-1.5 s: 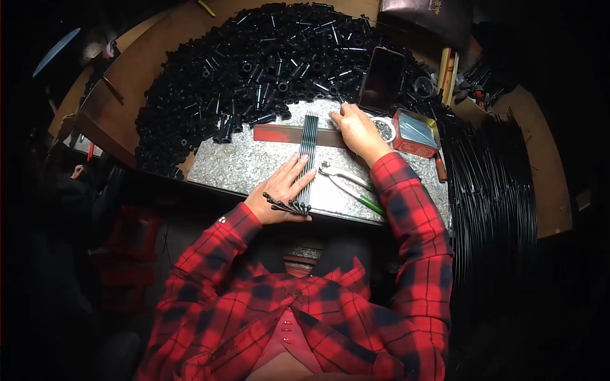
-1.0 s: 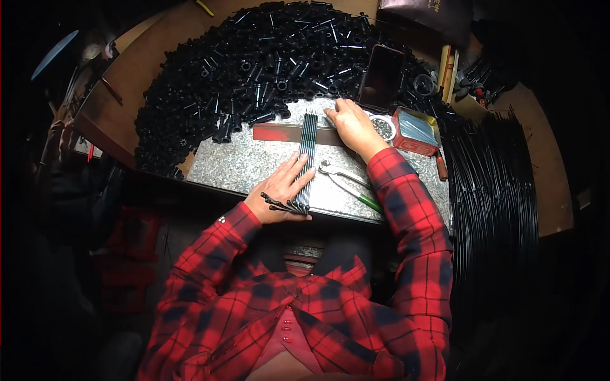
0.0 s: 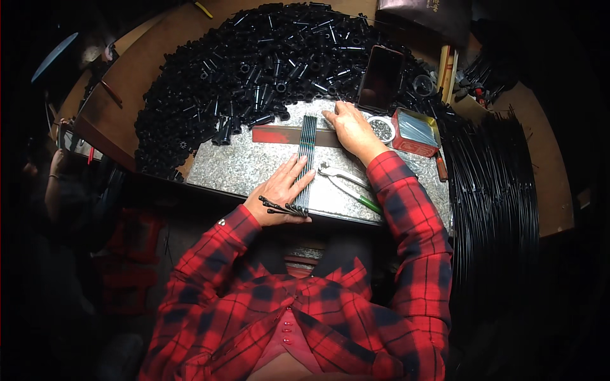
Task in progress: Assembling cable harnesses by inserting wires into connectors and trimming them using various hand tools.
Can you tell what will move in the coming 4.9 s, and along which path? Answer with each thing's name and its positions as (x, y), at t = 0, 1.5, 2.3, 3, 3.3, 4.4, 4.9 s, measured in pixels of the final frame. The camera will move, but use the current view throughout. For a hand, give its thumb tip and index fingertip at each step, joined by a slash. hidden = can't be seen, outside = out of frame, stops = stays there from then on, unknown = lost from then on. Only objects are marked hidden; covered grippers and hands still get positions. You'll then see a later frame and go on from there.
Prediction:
bundle of thin black metal ribs: (304, 168) (288, 196) (292, 191) (297, 192) (296, 195) (316, 208) (293, 173)
right hand: (335, 121)/(326, 111) (404, 120)/(405, 118) (355, 187)/(324, 170) (373, 187)/(358, 175) (368, 196)/(355, 188) (335, 197)/(325, 169) (499, 8)/outside

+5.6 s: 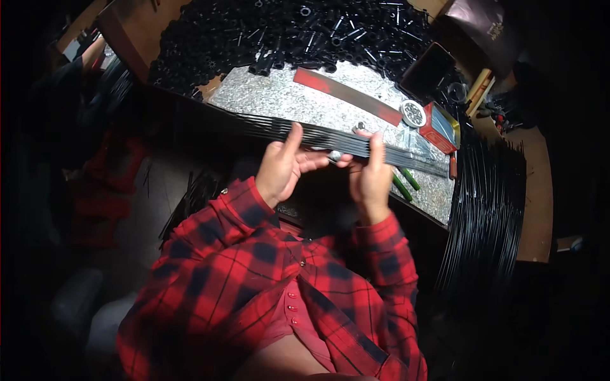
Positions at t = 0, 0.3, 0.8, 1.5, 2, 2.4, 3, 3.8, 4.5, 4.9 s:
bundle of thin black metal ribs: (335, 142) (375, 149) (351, 158) (388, 171) (331, 191) (331, 193) (336, 191) (330, 194) stops
small slim black tube: hidden hidden hidden hidden hidden hidden hidden (282, 91) (315, 115) (317, 116)
left hand: (299, 131)/(313, 137) (324, 177)/(330, 176) (358, 126)/(367, 89) (394, 193)/(408, 132) (314, 131)/(319, 118) (316, 124)/(322, 114) (216, 52)/(222, 44) (279, 98)/(284, 87) (309, 119)/(320, 105) (310, 119)/(322, 105)
right hand: (381, 134)/(358, 132) (393, 122)/(382, 135) (312, 187)/(313, 178) (317, 172)/(320, 160) (318, 153)/(312, 156) (321, 153)/(316, 151) (325, 153)/(320, 161) (323, 152)/(319, 159) (321, 152)/(314, 158) (320, 151)/(312, 158)

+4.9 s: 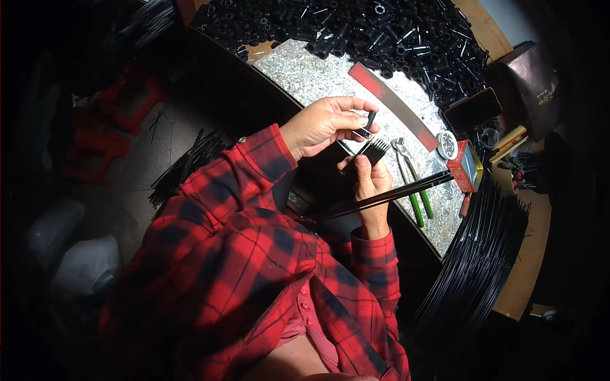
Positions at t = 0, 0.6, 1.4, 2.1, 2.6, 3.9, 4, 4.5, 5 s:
bundle of thin black metal ribs: (353, 203) (352, 203) (352, 203) (347, 189) (347, 189) (348, 192) stops
small slim black tube: (370, 120) (369, 123) (373, 129) (368, 130) (370, 132) (381, 141) (382, 142) (381, 139) (386, 144)
black plastic flanged sleeve connector: hidden hidden hidden hidden hidden hidden hidden (397, 73) (424, 109)
left hand: (363, 121)/(377, 111) (364, 123)/(377, 115) (355, 137)/(370, 131) (356, 144)/(369, 137) (359, 149)/(370, 138) (363, 137)/(377, 149) (365, 142)/(379, 154) (368, 141)/(386, 151) (372, 146)/(391, 156)
right hand: (361, 155)/(350, 159) (359, 155)/(349, 156) (357, 157)/(348, 156) (352, 162)/(345, 160) (354, 163)/(345, 160) (356, 165)/(352, 178) (359, 175)/(359, 184) (400, 75)/(404, 75) (445, 104)/(441, 96)

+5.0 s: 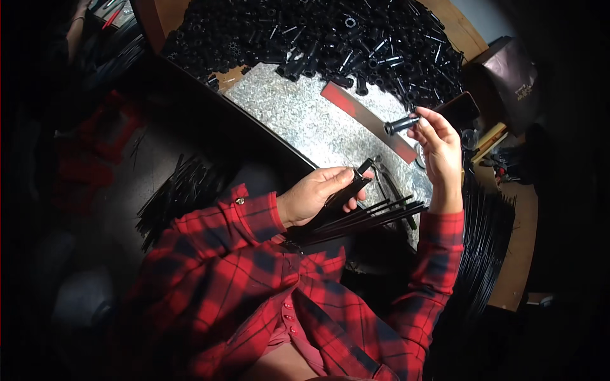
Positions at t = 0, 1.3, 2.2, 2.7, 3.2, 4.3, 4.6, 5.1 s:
bundle of thin black metal ribs: (332, 219) (342, 233) (340, 231) (341, 233) (343, 235) (340, 221) (337, 215) (330, 217)
black plastic flanged sleeve connector: (401, 125) (379, 171) (381, 168) (380, 167) (380, 168) (373, 164) (369, 165) (367, 163)
left hand: (351, 171)/(370, 178) (362, 185)/(371, 201) (360, 181)/(368, 199) (360, 183)/(369, 199) (361, 183)/(368, 202) (350, 179)/(368, 181) (350, 180)/(366, 186) (348, 183)/(363, 184)
right hand: (423, 119)/(418, 110) (379, 164)/(389, 145) (382, 160)/(390, 140) (383, 161)/(392, 140) (383, 162)/(392, 141) (355, 192)/(364, 175) (356, 193)/(365, 179) (355, 195)/(353, 177)

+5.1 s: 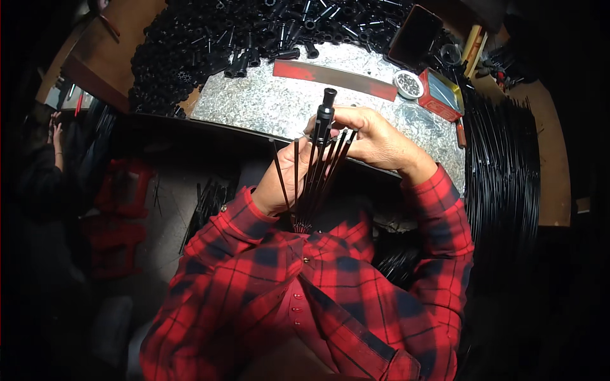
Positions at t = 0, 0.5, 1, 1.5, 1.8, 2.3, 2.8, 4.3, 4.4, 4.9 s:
bundle of thin black metal ribs: (312, 184) (303, 174) (305, 183) (306, 183) (303, 181) (300, 171) (300, 173) (264, 175) (266, 175) (271, 177)
thin silver wire: hidden (327, 131) (328, 137) (334, 141) (329, 138) (321, 143) hidden hidden hidden hidden
black plastic flanged sleeve connector: (325, 115) (313, 107) (311, 109) (312, 114) (311, 115) (312, 118) (325, 108) (261, 103) stops
left hand: (316, 144)/(335, 138) (309, 145)/(326, 134) (301, 144)/(321, 132) (301, 146)/(324, 136) (295, 143)/(324, 133) (294, 136)/(326, 127) (298, 126)/(326, 120) (261, 135)/(262, 115) (261, 135)/(262, 116) (266, 137)/(266, 118)
right hand: (325, 152)/(317, 135) (317, 147)/(320, 130) (309, 153)/(314, 169) (319, 150)/(316, 172) (315, 153)/(311, 171) (311, 160)/(309, 170) (310, 161)/(314, 161) (272, 156)/(287, 161) (273, 155)/(286, 162) (278, 152)/(288, 159)

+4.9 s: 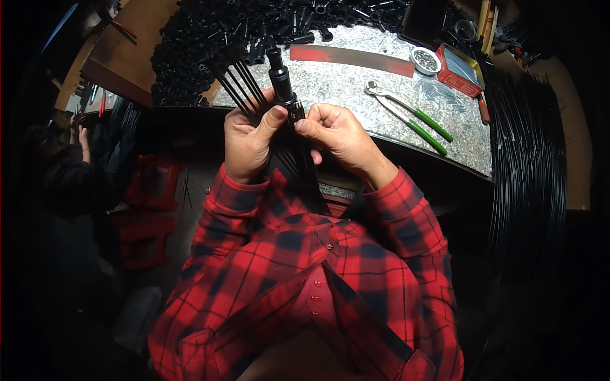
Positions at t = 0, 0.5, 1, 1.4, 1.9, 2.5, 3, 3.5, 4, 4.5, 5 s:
bundle of thin black metal ribs: (291, 150) (294, 153) (294, 153) (293, 157) (263, 122) (285, 160) (285, 160) (267, 142) (253, 139) (254, 146) (256, 148)
thin silver wire: hidden hidden hidden (305, 117) (290, 114) (285, 126) (284, 127) (287, 119) (279, 121) (261, 123) (258, 127)
black plastic flanged sleeve connector: (280, 79) (283, 80) (283, 79) (283, 93) (262, 91) (256, 110) (254, 114) (260, 115) (244, 117) (232, 118) (225, 113)
left hand: (283, 111)/(283, 94) (293, 112)/(290, 92) (293, 114)/(290, 92) (291, 126)/(294, 100) (290, 114)/(277, 93) (288, 129)/(278, 117) (285, 131)/(276, 118) (287, 126)/(280, 116) (291, 131)/(282, 124) (267, 136)/(265, 122) (233, 148)/(259, 130)
right hand: (296, 126)/(308, 134) (300, 122)/(312, 132) (299, 126)/(314, 136) (298, 131)/(311, 141) (286, 129)/(296, 130) (288, 137)/(292, 140) (281, 140)/(276, 144) (287, 141)/(279, 146) (301, 142)/(301, 134) (310, 142)/(312, 141) (316, 135)/(318, 136)

